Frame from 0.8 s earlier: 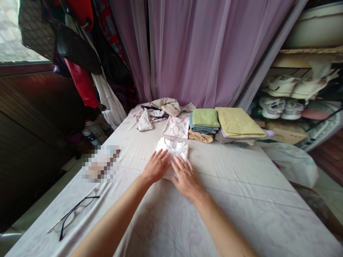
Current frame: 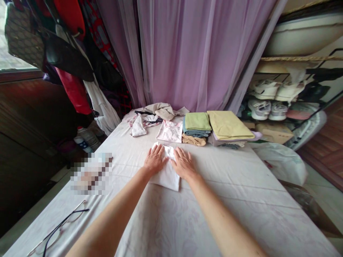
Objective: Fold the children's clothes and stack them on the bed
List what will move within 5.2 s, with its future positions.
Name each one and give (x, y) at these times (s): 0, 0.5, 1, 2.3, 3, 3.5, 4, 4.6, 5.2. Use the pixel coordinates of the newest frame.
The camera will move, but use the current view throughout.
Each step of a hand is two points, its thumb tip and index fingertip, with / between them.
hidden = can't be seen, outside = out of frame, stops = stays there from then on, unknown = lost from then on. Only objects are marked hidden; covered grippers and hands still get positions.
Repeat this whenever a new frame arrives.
left hand: (166, 157)/(164, 147) (164, 157)/(162, 148) (149, 185)/(151, 175) (176, 195)/(175, 177) (169, 186)/(169, 172) (162, 181)/(163, 173) (151, 175)/(151, 168) (149, 175)/(151, 170) (161, 180)/(158, 166)
right hand: (171, 159)/(173, 150) (175, 159)/(175, 151) (178, 186)/(174, 182) (190, 181)/(185, 177) (186, 169)/(180, 168) (185, 170)/(180, 170) (185, 171)/(180, 169) (185, 171)/(180, 170) (154, 150)/(153, 146)

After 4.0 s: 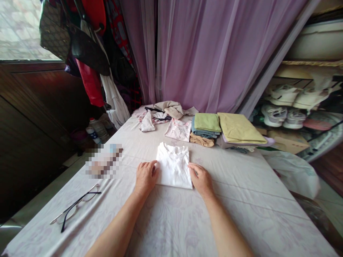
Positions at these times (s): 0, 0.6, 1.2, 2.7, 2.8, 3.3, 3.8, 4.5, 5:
plain white child's shirt: (174, 165) (174, 165) (172, 165) (174, 165) (174, 166) (173, 164) (174, 164) (175, 154) (167, 128)
left hand: (158, 168)/(158, 163) (156, 169)/(158, 165) (167, 175)/(165, 161) (166, 174)/(164, 162) (166, 174)/(164, 162) (175, 191)/(176, 176) (171, 182)/(177, 178) (174, 165)/(174, 164) (169, 114)/(167, 118)
right hand: (191, 168)/(186, 167) (191, 169)/(186, 167) (162, 146)/(161, 142) (199, 159)/(196, 157) (199, 164)/(196, 162) stops

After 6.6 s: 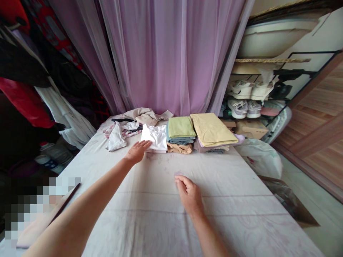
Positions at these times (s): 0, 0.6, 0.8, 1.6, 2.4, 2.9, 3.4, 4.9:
white printed T-shirt with navy sleeves: (117, 138) (117, 138) (117, 138) (117, 138) (117, 138) (117, 138) (119, 137) (134, 191)
left hand: (142, 150)/(152, 143) (137, 151)/(149, 145) (137, 151)/(148, 145) (144, 149)/(150, 142) (157, 147)/(156, 138) (138, 147)/(136, 142) (122, 150)/(124, 148) (97, 190)/(98, 190)
right hand: (179, 181)/(174, 179) (179, 181)/(174, 179) (179, 181)/(174, 179) (179, 181)/(173, 178) (179, 180)/(173, 178) (178, 181)/(174, 180) (178, 181)/(174, 179) (146, 176)/(142, 174)

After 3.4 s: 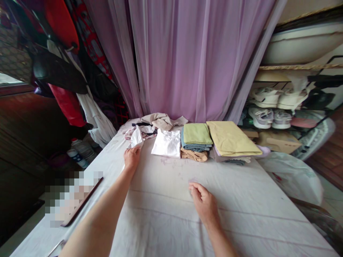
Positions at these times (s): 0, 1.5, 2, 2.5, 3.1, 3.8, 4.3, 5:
white printed T-shirt with navy sleeves: (137, 138) (150, 190) (153, 191) (160, 185) (167, 178) (165, 183) (170, 177) (169, 179)
left hand: (139, 150)/(140, 148) (117, 184)/(119, 184) (112, 184)/(114, 182) (116, 182)/(119, 180) (118, 181)/(121, 178) (126, 182)/(127, 177) (132, 184)/(133, 184) (132, 201)/(137, 177)
right hand: (193, 187)/(188, 185) (162, 177)/(158, 175) (142, 171)/(141, 166) unknown

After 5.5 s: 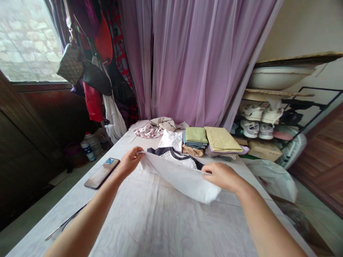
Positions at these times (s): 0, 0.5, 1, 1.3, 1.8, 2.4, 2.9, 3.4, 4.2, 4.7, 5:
white printed T-shirt with navy sleeves: (180, 173) (169, 125) (164, 161) (165, 163) (166, 166) (171, 175) (168, 181) (168, 177) (165, 174) stops
left hand: (142, 153)/(143, 152) (132, 105)/(132, 99) (163, 172)/(165, 171) (135, 168)/(137, 163) (135, 168)/(139, 162) (144, 163)/(140, 160) (137, 167)/(136, 167) (135, 165)/(135, 167) (131, 163)/(130, 163) (111, 174)/(102, 171) (108, 171)/(102, 167)
right hand: (205, 176)/(202, 178) (210, 124)/(204, 121) (184, 177)/(178, 170) (163, 198)/(160, 185) (195, 188)/(190, 190) (174, 145)/(175, 140) (163, 157)/(163, 154) (167, 147)/(167, 148) (170, 176)/(166, 174) (172, 178)/(168, 177) (172, 178)/(168, 177)

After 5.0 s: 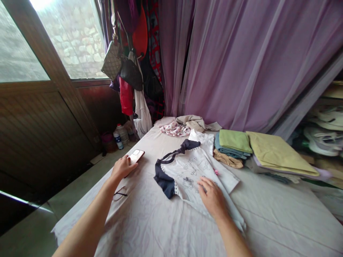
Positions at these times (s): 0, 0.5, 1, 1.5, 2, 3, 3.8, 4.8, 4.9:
white printed T-shirt with navy sleeves: (193, 177) (193, 177) (193, 177) (193, 177) (193, 177) (199, 177) (201, 176) (208, 179) (208, 179)
left hand: (136, 163)/(131, 158) (128, 152)/(140, 154) (127, 153)/(140, 152) (138, 158)/(135, 155) (138, 164)/(134, 158) (162, 168)/(159, 160) (166, 188)/(171, 186) (184, 161)/(183, 153) (182, 161)/(182, 152)
right hand: (201, 185)/(195, 183) (201, 185)/(196, 183) (200, 185)/(195, 183) (201, 185)/(196, 183) (200, 185)/(195, 184) (242, 173)/(239, 166) (242, 214)/(230, 207) (243, 203)/(240, 195) (243, 203)/(241, 194)

